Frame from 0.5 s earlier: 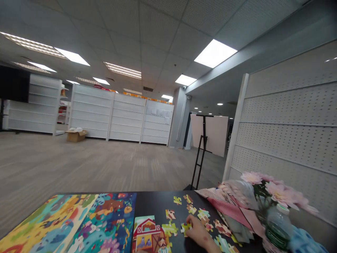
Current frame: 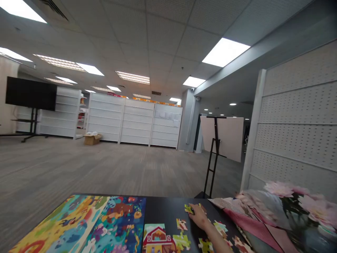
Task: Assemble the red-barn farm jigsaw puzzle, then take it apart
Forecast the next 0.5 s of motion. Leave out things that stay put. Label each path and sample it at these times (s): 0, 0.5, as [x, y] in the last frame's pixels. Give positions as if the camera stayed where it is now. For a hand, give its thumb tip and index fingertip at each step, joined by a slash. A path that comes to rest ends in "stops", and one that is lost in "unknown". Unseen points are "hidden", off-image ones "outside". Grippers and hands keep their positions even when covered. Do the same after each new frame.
lime-green jigsaw piece: [189, 209] [194, 237]
right hand: [191, 215]/[188, 206] [196, 234]/[192, 229]

